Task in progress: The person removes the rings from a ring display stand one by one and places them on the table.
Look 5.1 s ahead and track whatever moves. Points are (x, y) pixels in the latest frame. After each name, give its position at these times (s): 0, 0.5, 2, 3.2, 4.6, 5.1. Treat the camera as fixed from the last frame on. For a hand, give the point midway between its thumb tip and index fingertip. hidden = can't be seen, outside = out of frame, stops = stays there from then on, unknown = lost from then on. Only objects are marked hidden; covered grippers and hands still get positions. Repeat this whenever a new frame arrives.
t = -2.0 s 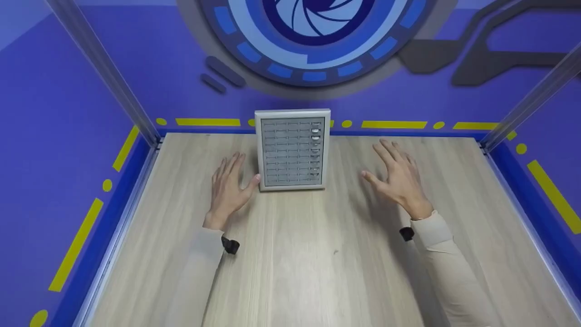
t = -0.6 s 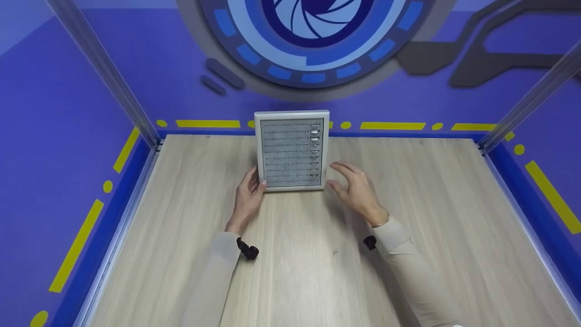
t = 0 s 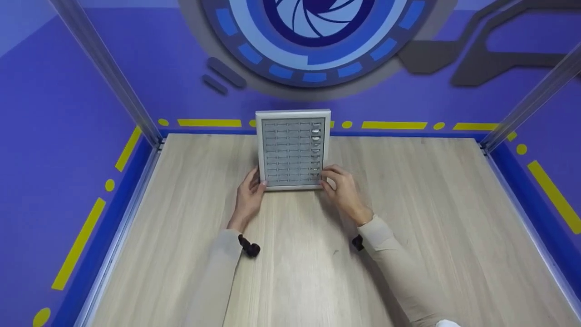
thin metal ring: (315, 174) (314, 174) (316, 175) (328, 180) (339, 186) (340, 187)
right hand: (323, 180) (319, 178) (321, 181) (335, 185) (343, 190) (344, 189)

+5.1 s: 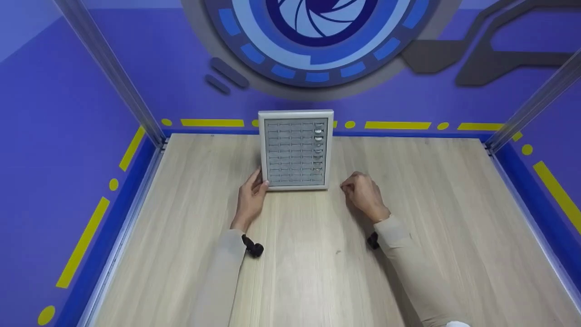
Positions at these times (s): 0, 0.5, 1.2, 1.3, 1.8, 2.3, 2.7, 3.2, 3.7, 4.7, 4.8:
thin metal ring: (318, 170) (318, 170) (318, 170) (318, 170) (317, 169) (318, 170) (318, 170) (318, 170) (319, 171) (336, 173) (339, 174)
right hand: (346, 189) (341, 178) (328, 175) (325, 175) (322, 173) (322, 174) (324, 175) (324, 175) (324, 177) (342, 178) (344, 179)

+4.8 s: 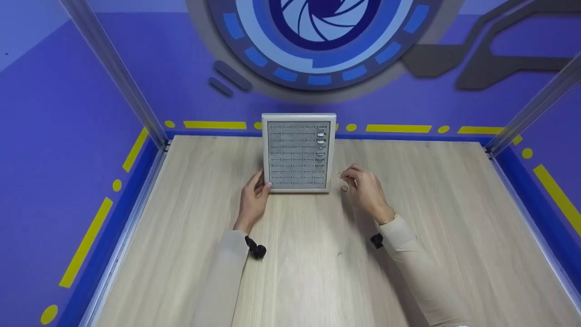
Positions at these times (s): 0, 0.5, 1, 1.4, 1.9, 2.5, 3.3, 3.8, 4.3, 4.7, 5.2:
thin metal ring: (340, 176) (350, 179) (354, 185) (354, 188) (354, 188) (356, 188) (356, 187) hidden hidden hidden hidden
right hand: (346, 181) (355, 185) (359, 189) (360, 192) (361, 192) (361, 192) (360, 187) (348, 180) (338, 175) (330, 175) (322, 172)

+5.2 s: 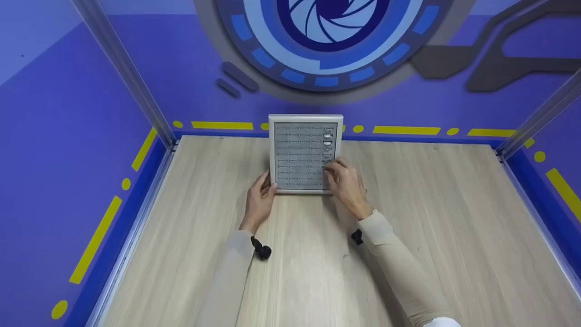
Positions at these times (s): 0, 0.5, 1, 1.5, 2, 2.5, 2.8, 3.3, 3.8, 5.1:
thin metal ring: (326, 168) (326, 167) (326, 167) (326, 168) (327, 169) (331, 170) (339, 171) (349, 173) (361, 178) (372, 188)
right hand: (329, 173) (329, 172) (329, 173) (330, 173) (331, 174) (337, 175) (344, 176) (354, 179) (366, 183) (378, 191)

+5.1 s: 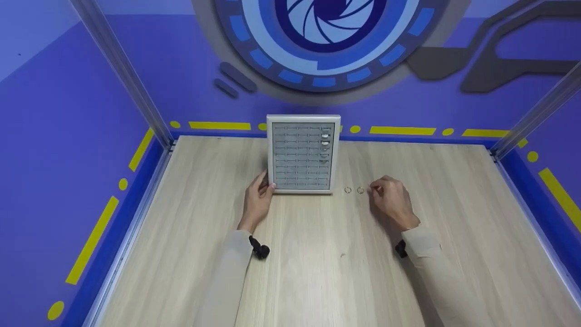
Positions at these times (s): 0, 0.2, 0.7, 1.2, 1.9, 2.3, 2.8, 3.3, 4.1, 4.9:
right hand: (375, 191) (374, 193) (374, 194) (375, 194) (375, 191) (368, 182) (351, 171) (338, 168) (327, 166) (327, 165)

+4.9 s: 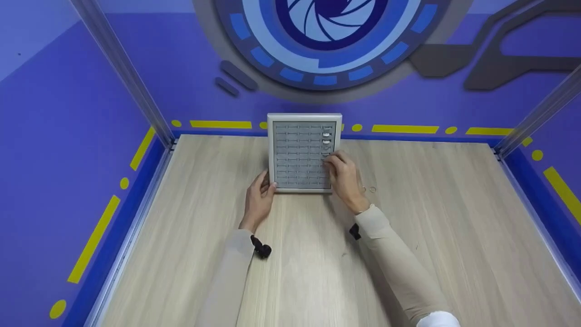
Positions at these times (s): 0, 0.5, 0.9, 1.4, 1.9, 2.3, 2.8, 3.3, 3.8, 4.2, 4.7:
thin metal ring: (325, 160) (325, 161) (326, 163) (331, 171) (341, 177) (348, 182) (351, 188) (350, 196) stops
right hand: (329, 164) (329, 166) (330, 168) (337, 176) (346, 185) (351, 189) (356, 196) (356, 202) stops

